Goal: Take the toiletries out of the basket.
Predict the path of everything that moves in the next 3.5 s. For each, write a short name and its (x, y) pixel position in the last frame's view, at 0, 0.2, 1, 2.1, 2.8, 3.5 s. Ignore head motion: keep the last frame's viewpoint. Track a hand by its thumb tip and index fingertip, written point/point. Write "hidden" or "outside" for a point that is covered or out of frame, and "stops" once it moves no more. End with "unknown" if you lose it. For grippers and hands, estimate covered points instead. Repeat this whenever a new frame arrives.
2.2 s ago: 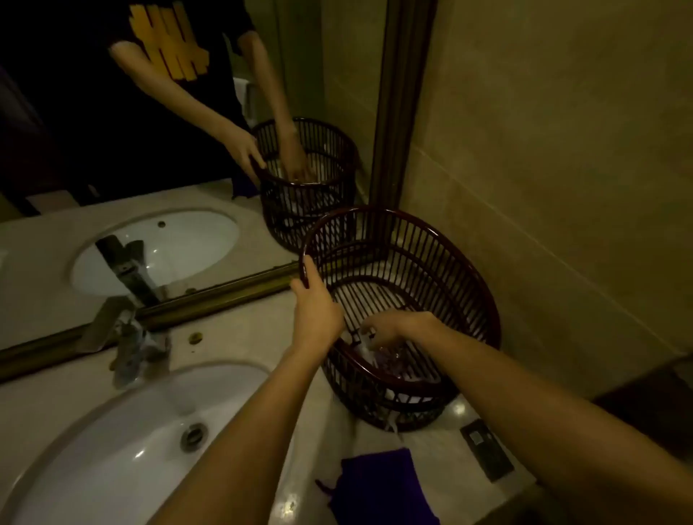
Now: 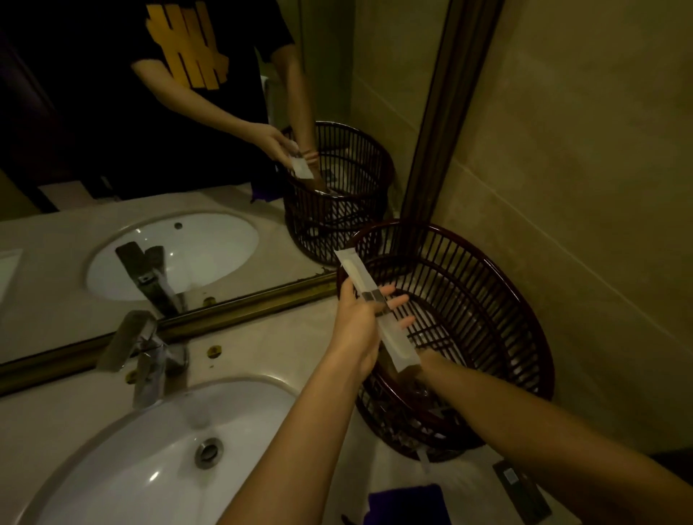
long white comb packet: (376, 306) (372, 312) (369, 303) (346, 306) stops
long white toothbrush packet: hidden hidden (383, 301) (356, 304) (361, 309) (362, 302)
left hand: (387, 301)/(365, 265) (377, 308)/(359, 274) (383, 277)/(384, 275) (360, 297)/(352, 272) (356, 278)/(368, 271) (353, 289)/(351, 271)

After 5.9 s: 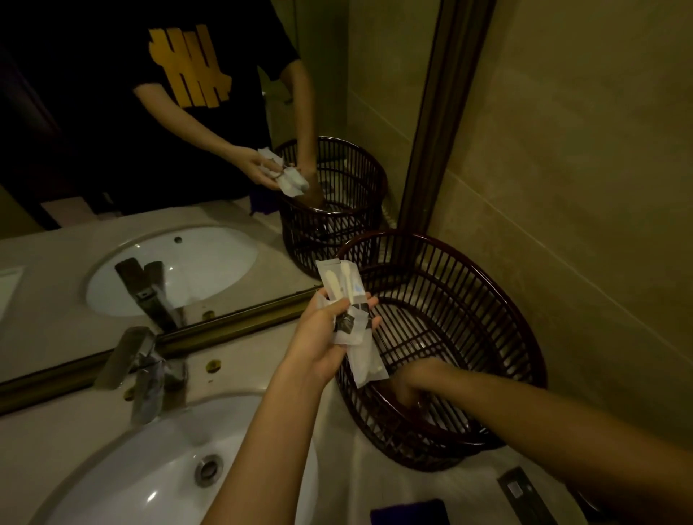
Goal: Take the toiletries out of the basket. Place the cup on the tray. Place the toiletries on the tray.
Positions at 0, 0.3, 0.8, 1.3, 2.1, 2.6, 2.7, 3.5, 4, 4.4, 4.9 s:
purple glass cup: hidden (402, 356) (380, 289) (125, 401) outside outside outside outside stops
long white comb packet: (344, 314) (347, 316) (312, 314) (54, 435) outside outside outside outside outside outside outside
long white toothbrush packet: (362, 314) (361, 314) (328, 312) (86, 418) outside outside outside outside outside outside outside
small square white sachet with black label: (345, 324) (343, 322) (311, 328) (37, 466) outside outside outside outside outside outside outside
left hand: (352, 302)/(348, 283) (352, 304)/(349, 286) (320, 305)/(324, 286) (47, 421)/(67, 377) outside outside outside outside outside outside outside
right hand: (405, 413)/(399, 401) (414, 374)/(405, 343) (370, 296)/(385, 267) (107, 414)/(155, 354) outside outside outside outside outside outside outside

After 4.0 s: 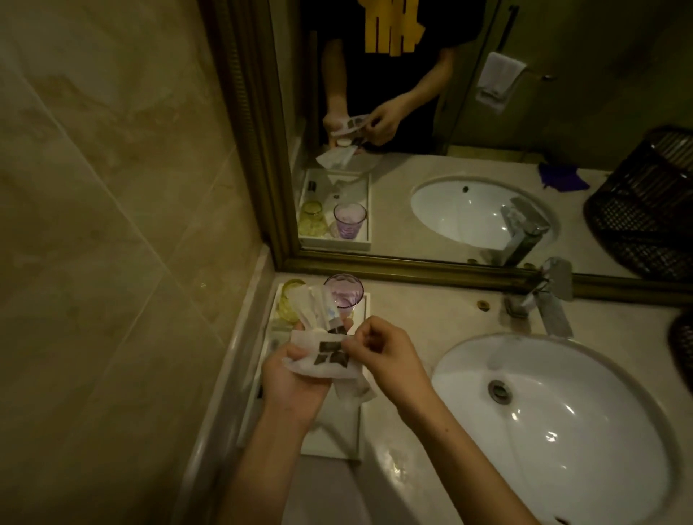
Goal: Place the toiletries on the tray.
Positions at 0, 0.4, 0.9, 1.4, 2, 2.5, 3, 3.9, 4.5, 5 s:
long white comb packet: (323, 338) (289, 357) (287, 363) (287, 369) (287, 376) (294, 383) (253, 405) (320, 379) (318, 395) hidden
long white toothbrush packet: (338, 333) (304, 353) (303, 361) (319, 362) (305, 369) (311, 379) (320, 383) (296, 389) stops
small round white soap: hidden (279, 354) (279, 361) (314, 365) hidden hidden hidden (345, 440) stops
small square white sachet with black label: (330, 354) (354, 362) (338, 369) (337, 372) stops
left hand: (310, 352)/(329, 316) (273, 362)/(285, 324) (271, 367)/(284, 327) (291, 344)/(317, 333) (260, 351)/(291, 337) (289, 367)/(300, 346) (259, 398)/(253, 369) (316, 417)/(322, 399) (287, 437)/(294, 422) (302, 448)/(297, 418)
right hand: (345, 343)/(358, 353) (370, 367)/(373, 370) (347, 359)/(360, 368) (303, 377)/(312, 363) (350, 405)/(348, 402) (337, 369)/(331, 381) (319, 363)/(323, 374) (323, 343)/(328, 353) (325, 361)/(328, 369) (306, 378)/(301, 371)

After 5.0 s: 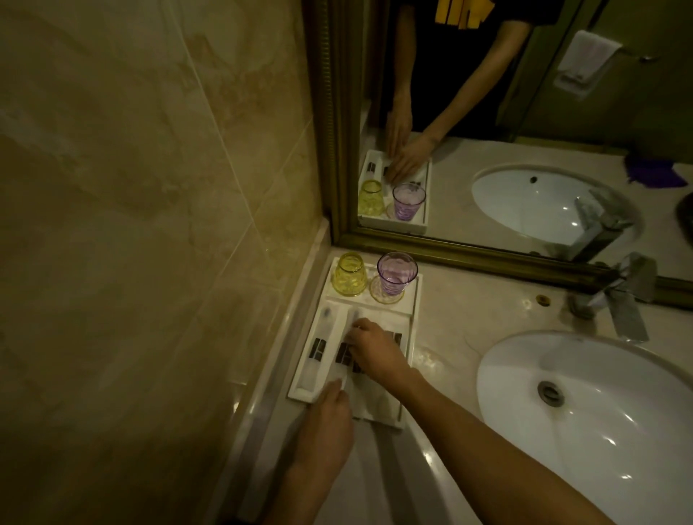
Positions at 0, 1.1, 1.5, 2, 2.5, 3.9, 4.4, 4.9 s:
left hand: (348, 407)/(344, 380) (369, 416)/(371, 383) (366, 410)/(367, 379) (363, 412)/(360, 375) (348, 416)/(341, 390) (375, 415)/(366, 380) (379, 417)/(371, 378) (359, 417)/(348, 386)
right hand: (355, 346)/(350, 339) (404, 345)/(393, 328) (402, 341)/(396, 328) (382, 357)/(366, 343) (360, 366)/(349, 351) (393, 353)/(393, 334) (391, 353)/(391, 332) (374, 364)/(369, 339)

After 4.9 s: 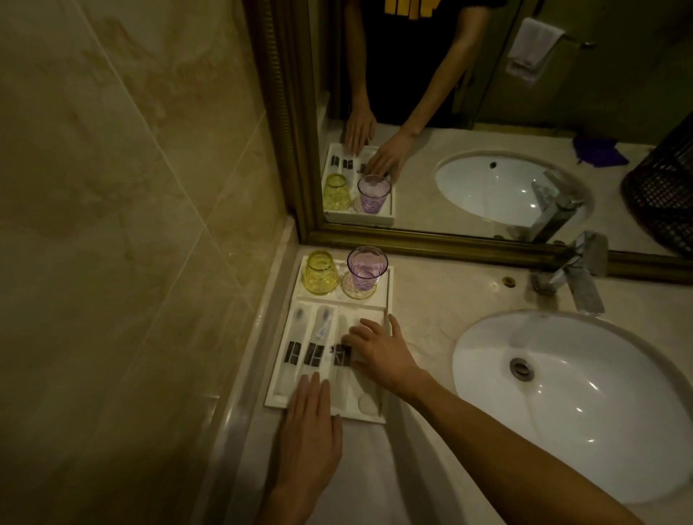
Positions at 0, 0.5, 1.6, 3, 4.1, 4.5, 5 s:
small square white sachet with black label: (369, 342) (370, 343) (366, 315) (369, 325) stops
left hand: (340, 417)/(326, 387) (345, 417)/(337, 382) (361, 409)/(358, 377) (343, 409)/(336, 381) (342, 416)/(333, 378) (337, 415)/(331, 380) (336, 399)/(327, 364)
right hand: (351, 361)/(345, 337) (379, 348)/(377, 330) (369, 318)/(376, 316) (382, 344)/(382, 314) (343, 372)/(337, 347) (357, 323)/(361, 298) (370, 272)/(378, 276)

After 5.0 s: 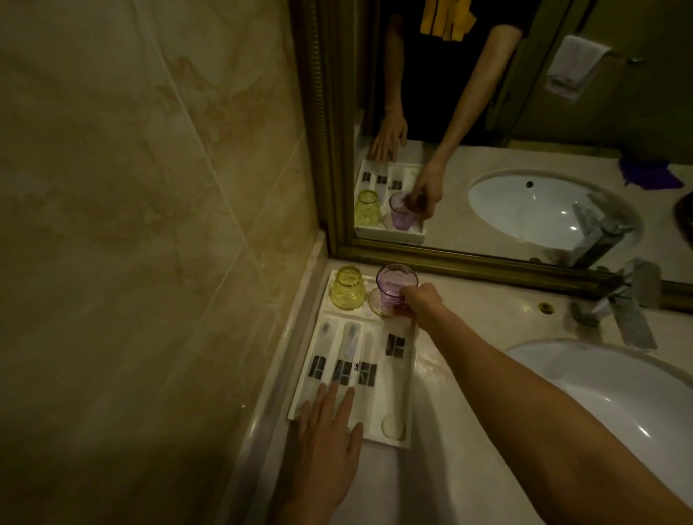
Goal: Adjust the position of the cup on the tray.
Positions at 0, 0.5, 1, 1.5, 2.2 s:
purple glass cup: (395, 286) (383, 336) (392, 294) (387, 293) (386, 295)
left hand: (359, 420)/(352, 382) (364, 336)/(366, 331) (366, 374)/(349, 332) (367, 413)/(349, 363) (372, 420)/(351, 369)
right hand: (398, 290)/(406, 295) (394, 339)/(403, 336) (384, 298)/(399, 284) (380, 302)/(395, 280) (367, 384)/(368, 353)

